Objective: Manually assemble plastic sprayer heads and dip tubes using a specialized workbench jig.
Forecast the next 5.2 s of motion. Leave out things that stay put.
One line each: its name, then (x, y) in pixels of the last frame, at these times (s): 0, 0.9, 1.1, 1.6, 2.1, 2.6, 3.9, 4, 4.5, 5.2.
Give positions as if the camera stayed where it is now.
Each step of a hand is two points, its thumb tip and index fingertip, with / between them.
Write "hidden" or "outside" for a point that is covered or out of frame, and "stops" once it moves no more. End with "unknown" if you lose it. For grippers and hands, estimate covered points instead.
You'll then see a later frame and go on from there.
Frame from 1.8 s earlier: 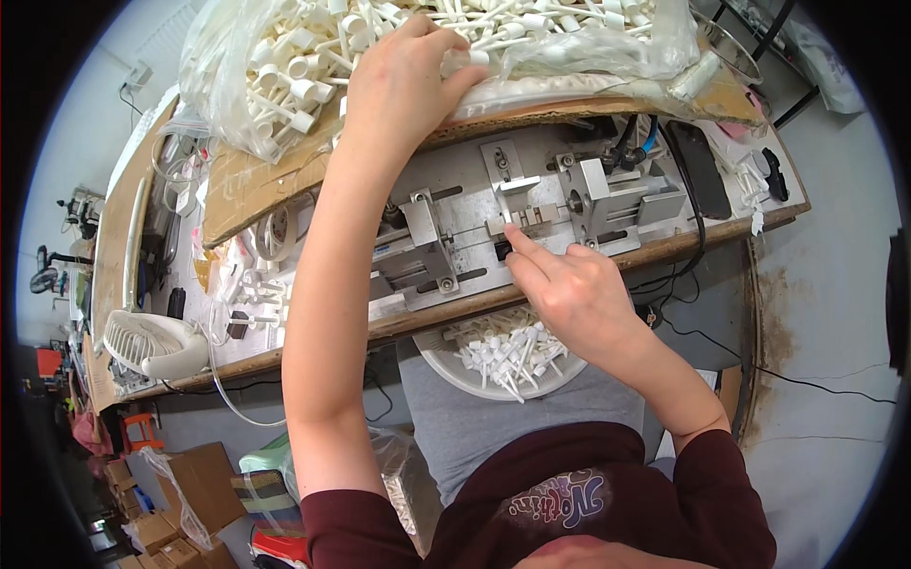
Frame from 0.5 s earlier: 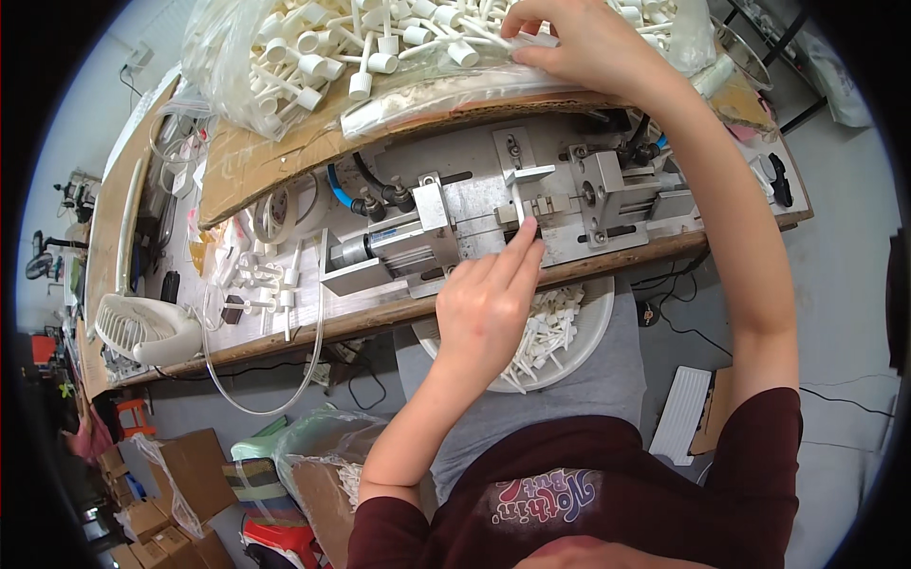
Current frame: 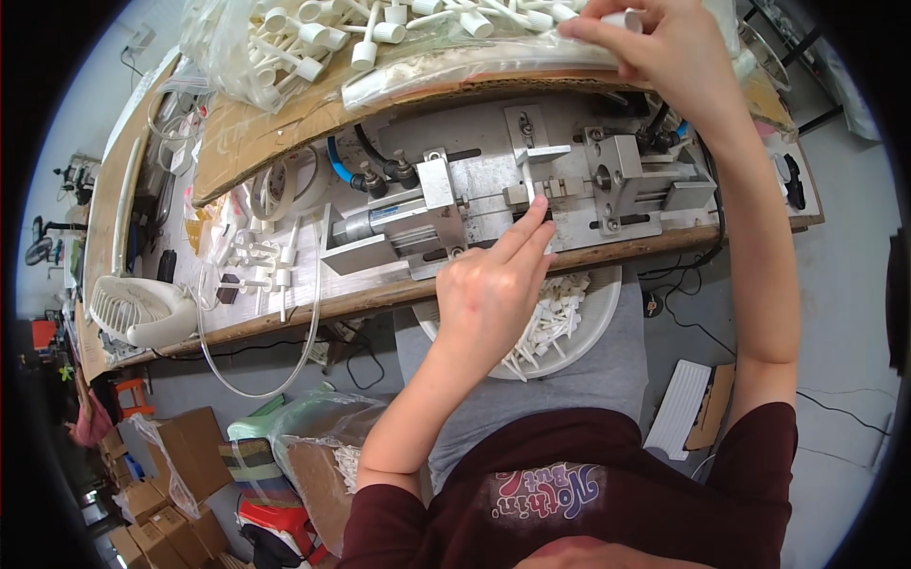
white plastic sprayer head with tube: (618, 23) (526, 176) (530, 174) hidden hidden hidden hidden hidden hidden hidden
white plastic sprayer head with tube: hidden (479, 12) (500, 21) (535, 175) (531, 177) (538, 278) hidden hidden hidden hidden
white plastic sprayer head with tube: hidden hidden hidden hidden (568, 26) (564, 206) hidden hidden hidden hidden
white plastic sprayer head with tube: hidden hidden hidden hidden hidden hidden (542, 191) (540, 192) (529, 180) (536, 211)
left hand: (544, 258)/(544, 229) (478, 20)/(452, 1) (499, 37)/(485, 9) (536, 260)/(543, 226) (537, 257)/(542, 228) (476, 4)/outside (542, 264)/(549, 236) (544, 265)/(550, 237) (534, 255)/(540, 229) (571, 296)/(571, 255)
right hand: (579, 40)/(590, 27) (545, 254)/(544, 234) (551, 251)/(549, 234) (542, 6)/outside (562, 53)/(562, 34) (568, 260)/(569, 228) (571, 22)/outside (566, 22)/(561, 0) outside (573, 215)/(563, 257)

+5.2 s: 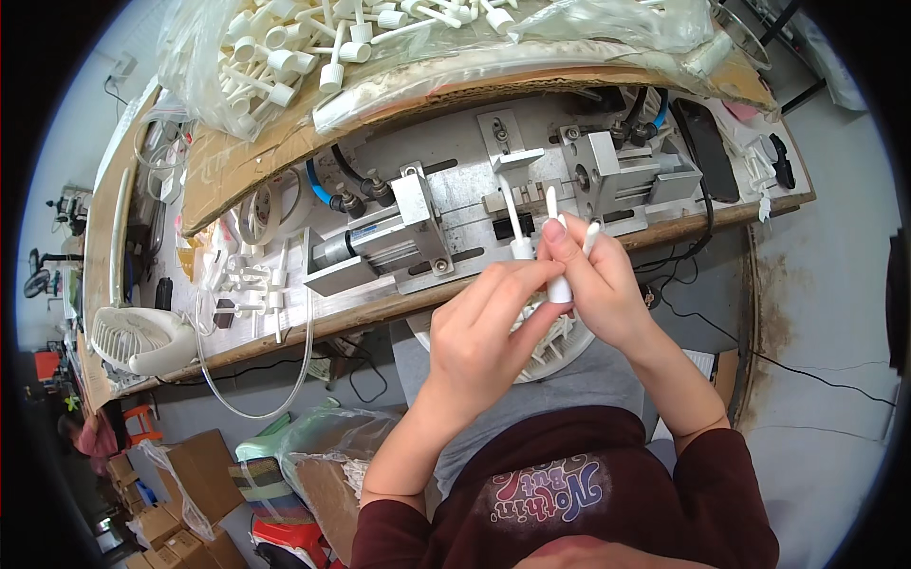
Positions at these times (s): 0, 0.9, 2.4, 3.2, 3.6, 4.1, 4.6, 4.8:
white plastic sprayer head with tube: (557, 256) (598, 300) hidden hidden hidden hidden hidden hidden
white plastic sprayer head with tube: (589, 239) (642, 247) (512, 206) (513, 225) (513, 225) hidden hidden hidden
white plastic sprayer head with tube: hidden hidden hidden (554, 97) (555, 214) (526, 202) (508, 199) (507, 191)
white plastic sprayer head with tube: hidden hidden hidden (498, 148) (489, 251) (438, 256) (416, 272) (428, 273)
white plastic sprayer head with tube: hidden hidden hidden (490, 105) (472, 241) (418, 272) (405, 272) (414, 270)
left hand: (556, 302)/(551, 262) (571, 321)/(578, 284) (526, 281)/(525, 256) (535, 266)/(485, 185) (468, 263)/(465, 222) (415, 286)/(408, 247) (376, 296)/(384, 238) (398, 296)/(393, 236)
right hand: (550, 221)/(545, 263) (616, 219)/(593, 261) (438, 7)/outside (548, 109)/(521, 91) (571, 225)/(578, 197) (525, 264)/(519, 241) (533, 269)/(522, 243) (535, 265)/(523, 239)

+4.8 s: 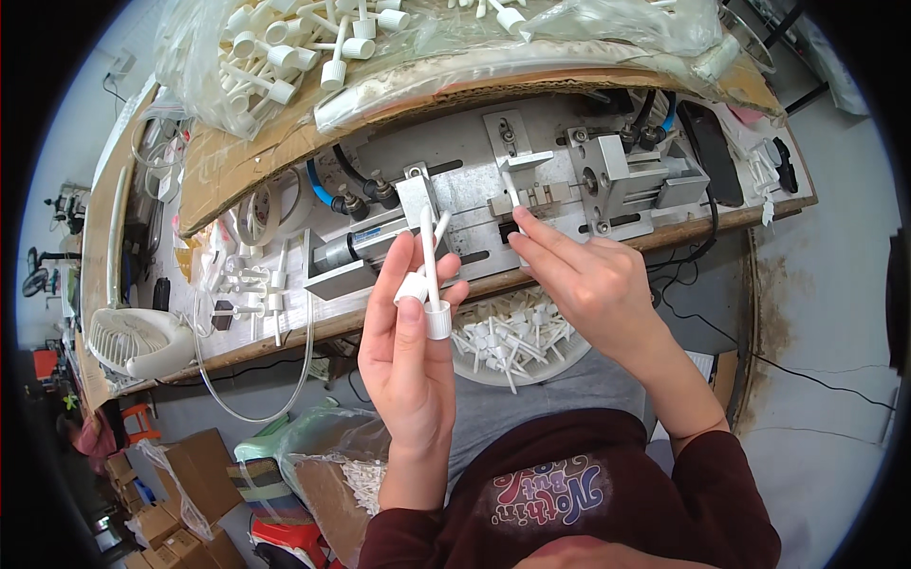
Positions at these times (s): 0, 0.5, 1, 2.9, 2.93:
white plastic sprayer head with tube: (512, 193) (521, 220) hidden hidden hidden
white plastic sprayer head with tube: (433, 277) (508, 267) (514, 198) hidden hidden
white plastic sprayer head with tube: (419, 275) (486, 279) (490, 293) (503, 288) (503, 288)
left hand: (402, 302)/(396, 239) (486, 306)/(465, 250) (512, 353)/(485, 301) (357, 122)/(346, 99) (344, 112)/(336, 89)
right hand: (540, 269)/(528, 242) (505, 334)/(501, 291) (534, 275)/(526, 246) (555, 285)/(542, 258) (552, 284)/(540, 259)

